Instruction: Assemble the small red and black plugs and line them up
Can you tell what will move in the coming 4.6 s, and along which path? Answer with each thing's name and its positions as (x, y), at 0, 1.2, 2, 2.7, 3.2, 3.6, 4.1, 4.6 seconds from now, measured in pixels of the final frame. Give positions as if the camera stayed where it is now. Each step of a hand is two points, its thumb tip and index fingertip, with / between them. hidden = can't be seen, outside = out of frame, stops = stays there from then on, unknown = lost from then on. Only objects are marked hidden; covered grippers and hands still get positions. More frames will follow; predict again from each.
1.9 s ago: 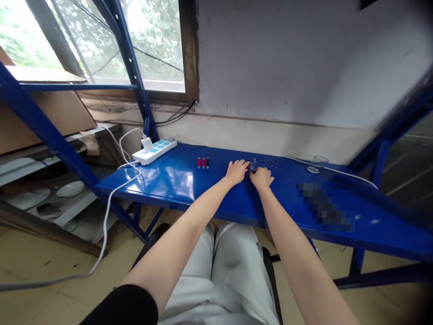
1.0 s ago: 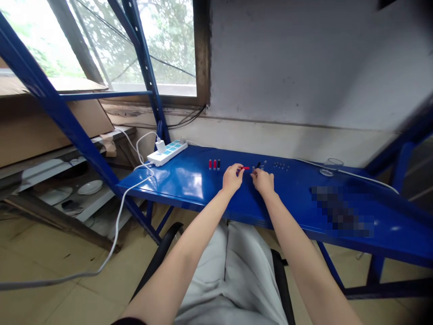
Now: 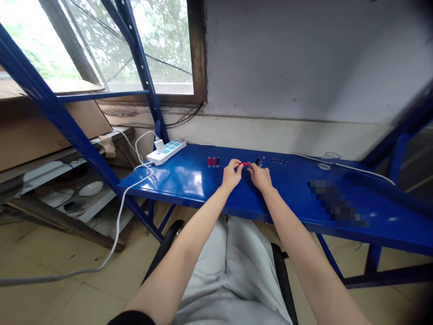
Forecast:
red plug: (245, 165) (242, 167) (242, 170) (236, 163) (223, 162) stops
black plug: (258, 161) (258, 161) (258, 161) (258, 161) (258, 161) (258, 161) (258, 161) (245, 162)
left hand: (241, 165)/(242, 164) (242, 167)/(244, 165) (242, 171)/(244, 170) (214, 160)/(217, 161) (211, 162)/(215, 164) (225, 168)/(227, 173) (245, 171)/(242, 179) (240, 171)/(243, 162)
right hand: (250, 169)/(249, 168) (249, 170)/(247, 170) (246, 172)/(245, 170) (234, 168)/(237, 170) (222, 167)/(223, 168) (235, 171)/(237, 170) (259, 168)/(265, 164) (244, 165)/(245, 166)

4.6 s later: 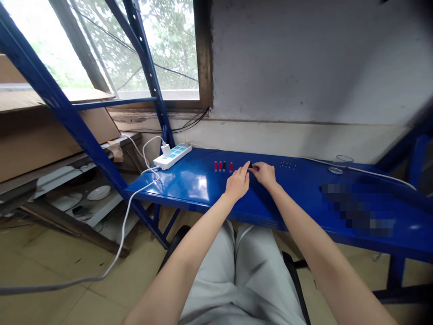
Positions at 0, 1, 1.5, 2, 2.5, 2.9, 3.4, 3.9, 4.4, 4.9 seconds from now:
black plug: (252, 166) (243, 172) (244, 173) (247, 174) (255, 167) (239, 167) stops
clear plug insert: hidden (251, 171) (251, 171) hidden hidden hidden hidden (238, 172) stops
left hand: (248, 175)/(251, 165) (244, 172)/(245, 169) (247, 174)/(247, 173) (247, 176)/(246, 175) (233, 165)/(234, 167) (217, 163)/(223, 166) (220, 164)/(225, 167) (232, 165)/(235, 173) (232, 166)/(235, 174) (228, 165)/(232, 172)
right hand: (251, 168)/(252, 169) (253, 174)/(251, 175) (255, 172)/(252, 170) (250, 175)/(248, 167) (250, 169)/(251, 168) (236, 172)/(238, 172) (235, 172)/(238, 172) (251, 174)/(250, 177) (253, 173)/(252, 178) (248, 175)/(246, 176)

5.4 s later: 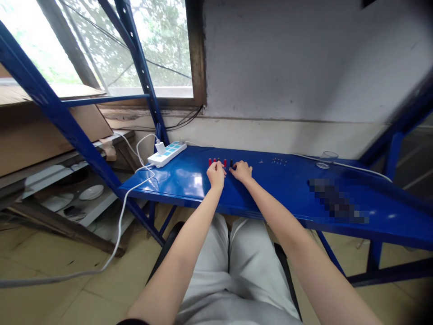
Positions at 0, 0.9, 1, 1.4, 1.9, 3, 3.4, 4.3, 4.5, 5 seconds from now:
black plug: (231, 163) (230, 169) (229, 169) (234, 169) (236, 167) (233, 168) (230, 165) (235, 173) (235, 173) (252, 160)
clear plug insert: (233, 168) (237, 167) (237, 168) (243, 168) (243, 167) (240, 168) (243, 164) (241, 167) (243, 166) (251, 162)
left hand: (219, 162)/(224, 168) (234, 167)/(235, 165) (233, 167)/(234, 165) (235, 166)/(235, 165) (235, 166)/(236, 168) (230, 163)/(228, 172) (227, 162)/(227, 171) (238, 168)/(238, 171) (236, 167)/(237, 168) (231, 168)/(233, 170)
right hand: (230, 169)/(233, 168) (239, 169)/(239, 169) (241, 168)/(239, 167) (249, 162)/(244, 167) (246, 163)/(242, 171) (242, 164)/(241, 172) (251, 163)/(249, 170) (236, 174)/(238, 176) (238, 172)/(241, 174) (251, 164)/(251, 165)

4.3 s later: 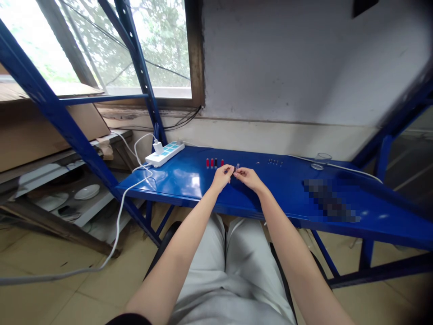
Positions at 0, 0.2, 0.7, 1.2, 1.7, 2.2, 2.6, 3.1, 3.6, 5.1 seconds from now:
red plug: (223, 162) (223, 162) (223, 162) (223, 162) (223, 162) (223, 162) (222, 164) (228, 161) (234, 167) (234, 170)
black plug: (231, 173) (232, 173) (249, 161) stops
clear plug insert: (237, 167) (240, 167) (248, 163) (253, 160) stops
left hand: (234, 168)/(235, 171) (233, 168)/(234, 169) (228, 168)/(230, 170) (221, 165)/(223, 167) (213, 164)/(216, 166) (214, 165)/(216, 165) (213, 165)/(216, 165) (219, 163)/(221, 166) (232, 167)/(232, 166) (233, 164)/(231, 169)
right hand: (233, 174)/(235, 176) (235, 173)/(237, 175) (248, 165)/(248, 165) (250, 167)/(250, 167) (242, 172)/(244, 173) (224, 171)/(226, 168) (218, 170)/(222, 168) (227, 166)/(227, 165) (239, 168)/(235, 166) (234, 166)/(234, 169)

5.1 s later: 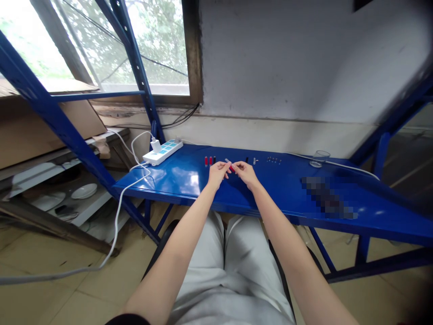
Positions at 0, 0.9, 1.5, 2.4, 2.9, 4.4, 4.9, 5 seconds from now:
red plug: (233, 168) (249, 162) stops
clear plug insert: (227, 162) hidden hidden (254, 161) stops
left hand: (231, 162)/(229, 167) (229, 164)/(231, 169) (231, 165)/(233, 170) (231, 165)/(233, 171) (231, 166)/(232, 171) (216, 169)/(212, 155) (216, 166)/(213, 153) (215, 165)/(214, 153)
right hand: (232, 164)/(233, 167) (248, 166)/(251, 168) (248, 165)/(249, 167) (253, 166)/(253, 166) (251, 166)/(253, 170) (248, 163)/(246, 166) (243, 166)/(241, 170) (242, 166)/(241, 170)

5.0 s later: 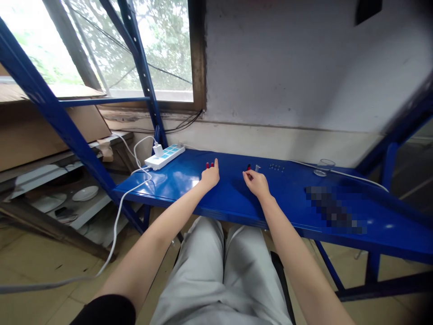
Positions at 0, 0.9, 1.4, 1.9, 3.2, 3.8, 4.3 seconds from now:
black plug: (218, 166) (235, 170) (235, 172) (234, 170) (232, 171) (234, 173) (247, 171)
clear plug insert: hidden (243, 170) (243, 171) (242, 171) (256, 173) stops
left hand: (217, 171)/(215, 159) (234, 167)/(236, 166) (235, 168)/(237, 168) (232, 167)/(234, 167) (236, 171)/(234, 171) (239, 174)/(238, 174) (251, 174)/(249, 175)
right hand: (244, 173)/(243, 177) (246, 169)/(243, 173) (244, 170)/(243, 175) (244, 171)/(243, 171) (255, 179)/(254, 179) (256, 177)/(256, 180) (256, 180)/(259, 178)

